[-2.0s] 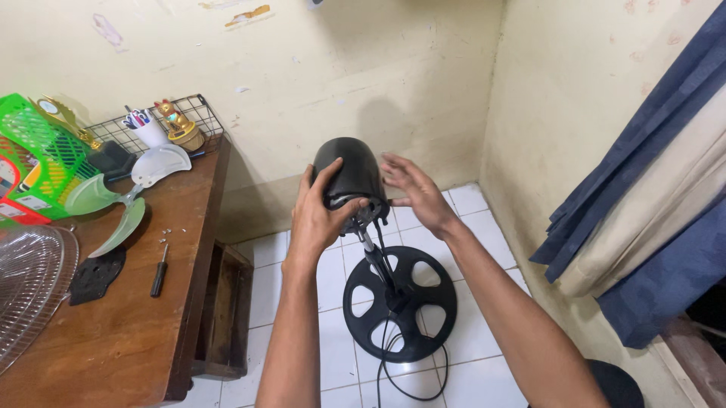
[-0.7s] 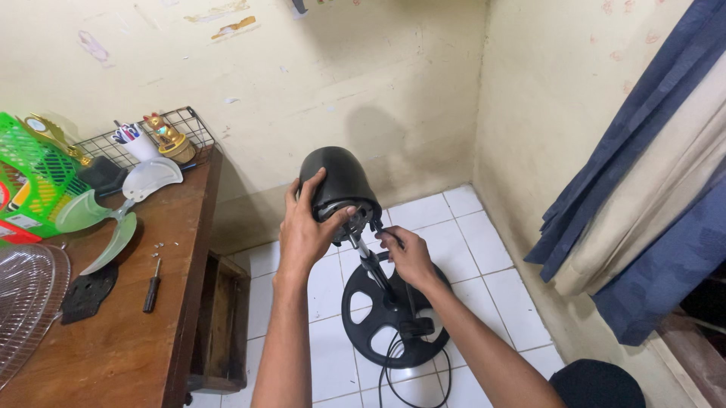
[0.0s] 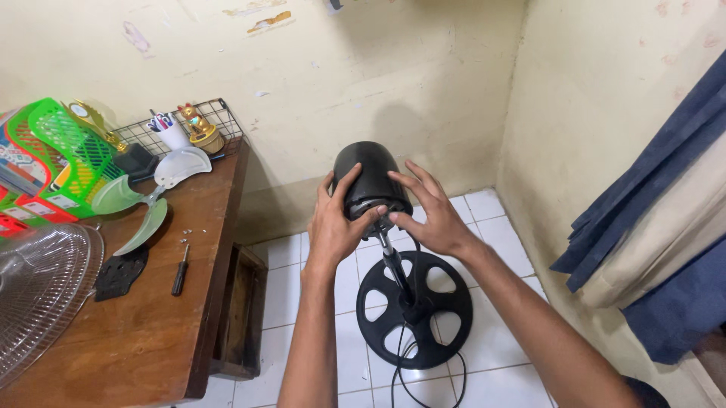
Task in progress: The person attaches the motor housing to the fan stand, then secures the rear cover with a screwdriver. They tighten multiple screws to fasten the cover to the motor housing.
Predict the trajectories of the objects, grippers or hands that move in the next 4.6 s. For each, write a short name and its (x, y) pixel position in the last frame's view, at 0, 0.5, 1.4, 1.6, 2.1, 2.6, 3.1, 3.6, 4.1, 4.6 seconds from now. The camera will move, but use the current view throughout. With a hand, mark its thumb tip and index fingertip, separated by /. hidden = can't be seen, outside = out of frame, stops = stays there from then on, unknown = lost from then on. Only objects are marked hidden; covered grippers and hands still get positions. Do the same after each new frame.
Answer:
black fan motor housing: (371, 181) (353, 186) (353, 190) stops
left hand: (385, 213)/(355, 166) (360, 221)/(320, 187) (335, 177)/(320, 166) (341, 175)/(329, 167) (321, 176)/(351, 179) (319, 178)/(347, 180) (320, 182)/(339, 185) (324, 175)/(352, 187) (323, 179)/(345, 181) (308, 182)/(308, 178)
right hand: (395, 220)/(394, 176) (349, 221)/(351, 159) (352, 214)/(357, 160) (354, 220)/(364, 161) (349, 217)/(363, 158) (347, 220)/(363, 160) (362, 227)/(350, 163) (361, 224)/(361, 166) (362, 223)/(361, 167) (366, 220)/(367, 167)

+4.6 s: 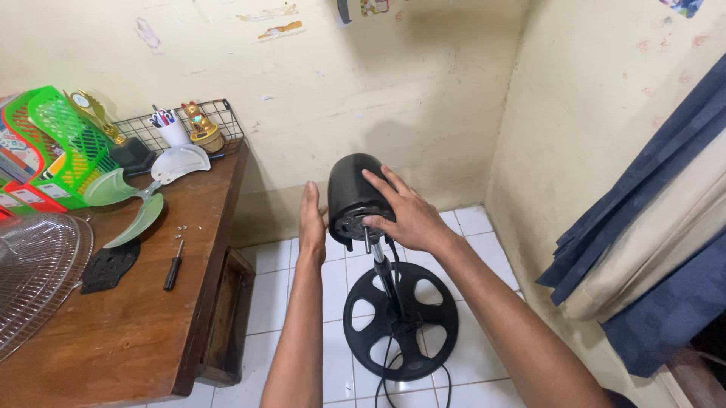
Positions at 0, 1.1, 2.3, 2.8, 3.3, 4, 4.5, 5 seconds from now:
left hand: (310, 185)/(309, 182) (359, 207)/(332, 172) (345, 196)/(338, 173) (367, 216)/(331, 174) (366, 214)/(328, 176) (368, 303)/(329, 262) (384, 350)/(349, 310) (374, 353)/(340, 316)
right hand: (365, 225)/(369, 173) (382, 222)/(379, 168) (364, 232)/(378, 173) (368, 229)/(381, 175) (363, 232)/(382, 173) (399, 306)/(404, 254) (399, 348)/(402, 299) (388, 354)/(391, 304)

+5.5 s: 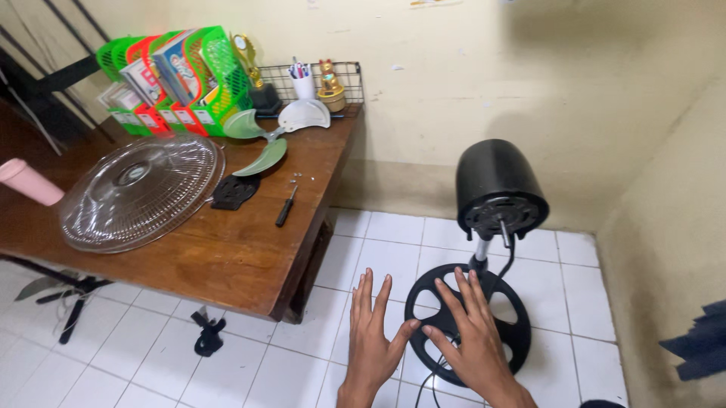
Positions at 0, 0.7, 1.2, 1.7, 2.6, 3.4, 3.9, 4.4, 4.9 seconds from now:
round black perforated cover plate: (235, 192) (235, 192) (235, 192) (235, 192) (235, 201) (242, 239) (328, 252) (475, 290) (494, 308)
left hand: (420, 322)/(388, 276) (281, 263)/(252, 242) (250, 225)/(230, 213) (252, 203)/(238, 192) (256, 213)/(201, 206) (243, 253)/(219, 255) (334, 288)/(316, 280) (459, 316)/(456, 304) (466, 325)/(456, 299)
right hand: (425, 329)/(439, 281) (288, 267)/(284, 231) (258, 247)/(261, 222) (256, 244)/(261, 223) (256, 245)/(263, 225) (274, 277)/(273, 260) (374, 293)/(375, 261) (526, 309)/(527, 279) (547, 326)/(549, 303)

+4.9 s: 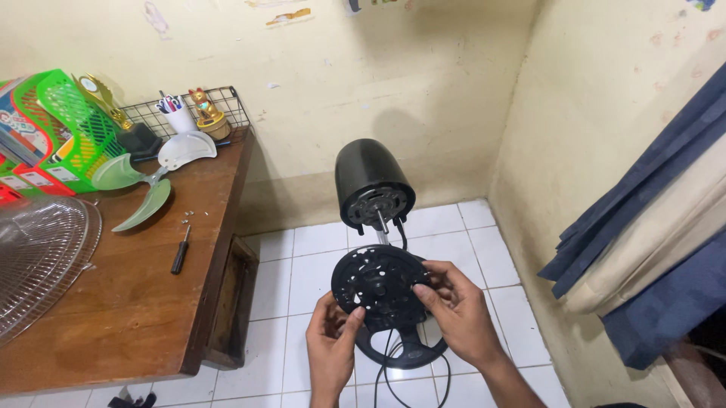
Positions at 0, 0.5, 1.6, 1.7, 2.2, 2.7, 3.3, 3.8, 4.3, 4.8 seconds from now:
black fan motor housing: (373, 182) (373, 182) (373, 182) (373, 182) (373, 182) (363, 171) stops
round black perforated cover plate: (380, 287) (386, 242) (372, 209) (371, 209) (370, 204) (368, 204) (365, 206) (365, 204) (365, 207) (363, 209)
left hand: (360, 311)/(349, 291) (365, 262)/(351, 243) (353, 228)/(333, 218) (351, 226)/(332, 219) (353, 217)/(325, 187) (363, 220)/(333, 184) (363, 211)/(332, 180) (356, 214)/(329, 182) (358, 215)/(332, 184) (348, 234)/(360, 223)
right hand: (418, 288)/(418, 268) (420, 235)/(422, 218) (403, 205)/(407, 190) (400, 203)/(404, 189) (396, 197)/(407, 171) (371, 204)/(384, 164) (376, 187)/(371, 163) (375, 187)/(373, 164) (362, 192)/(369, 160) (361, 193)/(367, 161)

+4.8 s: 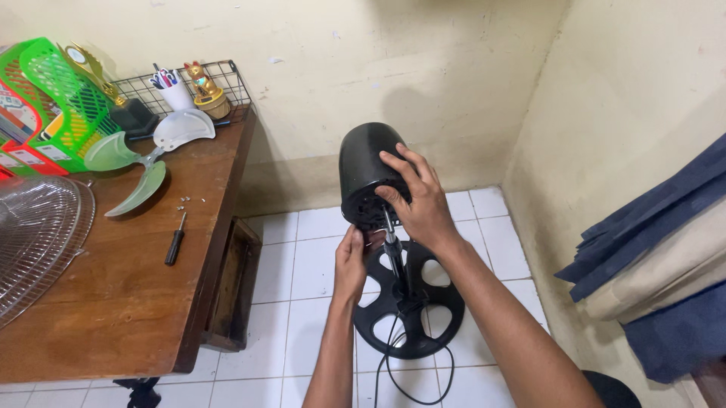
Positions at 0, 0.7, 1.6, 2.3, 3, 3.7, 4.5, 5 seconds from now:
left hand: (357, 230)/(371, 218) (360, 229)/(366, 216) (383, 231)/(341, 156) (382, 228)/(338, 157) (376, 223)/(341, 157) (360, 210)/(333, 169) (355, 207)/(334, 176) (349, 204)/(334, 181)
right hand: (376, 191)/(384, 154) (378, 194)/(386, 156) (383, 189)/(385, 154) (380, 189)/(383, 152) (371, 196)/(386, 158) (365, 206)/(380, 157) (360, 196)/(376, 157) (356, 191)/(377, 157)

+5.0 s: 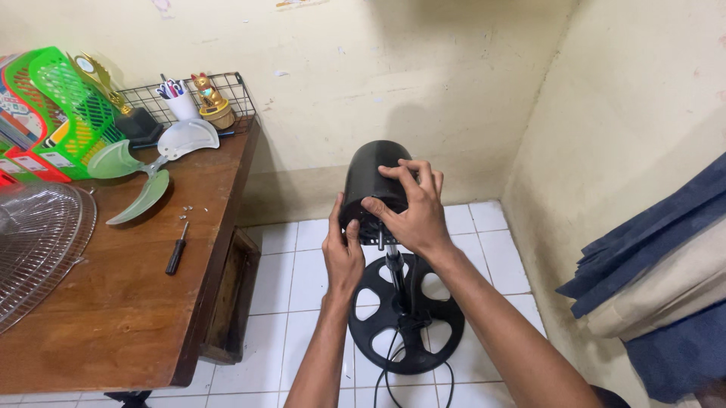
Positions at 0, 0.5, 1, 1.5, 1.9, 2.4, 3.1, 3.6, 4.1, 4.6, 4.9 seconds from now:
left hand: (354, 218)/(339, 194) (359, 218)/(341, 193) (351, 217)/(339, 195) (350, 216)/(341, 195) (356, 217)/(343, 194) (357, 216)/(344, 198) (357, 216)/(345, 199) (352, 230)/(331, 209) (373, 313)/(340, 280) (375, 352)/(342, 314) (358, 359)/(317, 321)
right hand: (362, 205)/(383, 171) (376, 211)/(385, 169) (369, 211)/(381, 172) (366, 212)/(385, 174) (373, 210)/(388, 171) (374, 211)/(389, 172) (377, 207)/(392, 169) (387, 225)/(413, 170) (403, 319)/(416, 266) (390, 356)/(395, 304) (371, 357)/(374, 306)

